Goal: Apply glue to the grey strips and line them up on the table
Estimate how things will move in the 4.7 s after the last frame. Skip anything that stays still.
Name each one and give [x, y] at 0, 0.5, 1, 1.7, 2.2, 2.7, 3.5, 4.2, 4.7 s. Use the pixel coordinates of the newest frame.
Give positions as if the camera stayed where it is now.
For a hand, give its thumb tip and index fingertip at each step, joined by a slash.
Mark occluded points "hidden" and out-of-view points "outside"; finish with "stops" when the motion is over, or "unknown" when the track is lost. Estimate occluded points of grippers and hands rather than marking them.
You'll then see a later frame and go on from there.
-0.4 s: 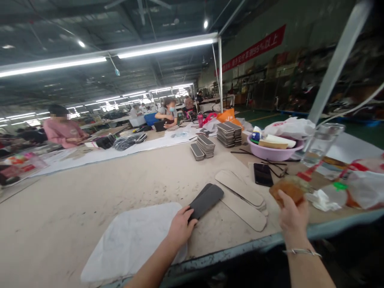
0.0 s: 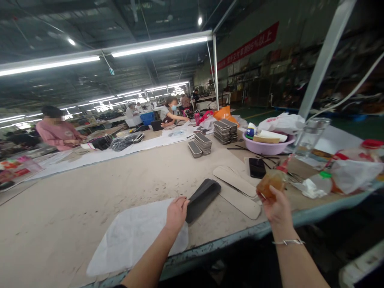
glue squeeze bottle with red nozzle: [272, 182] [272, 184] [257, 181] [226, 207] [197, 242] [211, 231] [194, 240] [194, 235] [215, 223]
stack of dark grey strips: [202, 201] [197, 187] stops
dark grey rounded strip: [200, 194] [217, 218] [202, 188] [202, 220] [197, 217] stops
left hand: [188, 200]/[189, 202] [201, 217]/[203, 217] [189, 195]/[190, 196] [188, 242]/[190, 232] [199, 252]/[200, 232] [200, 250]/[204, 242] [174, 238]/[179, 239] [175, 238]/[179, 236] [174, 238]/[179, 236]
right hand: [270, 187]/[272, 182] [271, 187]/[270, 183] [257, 187]/[255, 180] [232, 210]/[227, 201] [215, 242]/[212, 224] [214, 245]/[224, 222] [202, 251]/[201, 235] [200, 244]/[200, 230] [218, 231]/[222, 218]

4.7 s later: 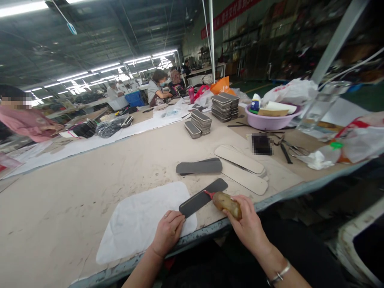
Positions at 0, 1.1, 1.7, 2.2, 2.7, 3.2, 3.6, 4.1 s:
glue squeeze bottle with red nozzle: [226, 204] [208, 213] [216, 217] [240, 203] [222, 211] [249, 193] [246, 194] [219, 216]
right hand: [228, 210]/[232, 199] [211, 217]/[215, 204] [220, 222]/[224, 208] [243, 208]/[248, 197] [226, 218]/[228, 204] [248, 197]/[258, 188] [246, 197]/[254, 188] [223, 221]/[225, 207]

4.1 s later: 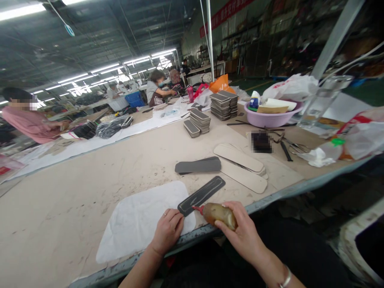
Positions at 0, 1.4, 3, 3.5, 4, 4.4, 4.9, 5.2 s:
glue squeeze bottle with red nozzle: [217, 215] [214, 218] hidden hidden hidden [245, 192] [241, 197] [216, 211]
dark grey rounded strip: [202, 196] [202, 196] [158, 153] [161, 150] stops
dark grey rounded strip: hidden hidden hidden hidden hidden [200, 163] [194, 197] [200, 203]
left hand: [182, 219]/[185, 217] [182, 220]/[185, 219] [155, 161]/[155, 162] [160, 158]/[159, 157] [179, 171]/[179, 165] [180, 169]/[180, 170] [175, 210]/[176, 210] [180, 226]/[182, 225]

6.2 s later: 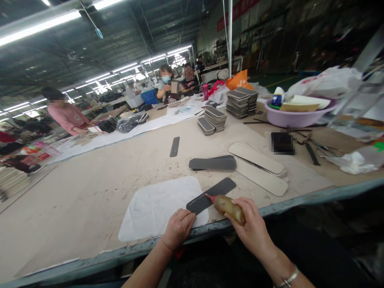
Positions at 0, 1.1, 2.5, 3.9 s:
glue squeeze bottle with red nozzle: [227, 208] [217, 214] [229, 212] [245, 204]
right hand: [231, 214]/[233, 202] [220, 219]/[223, 207] [233, 218]/[235, 205] [248, 208]/[253, 197]

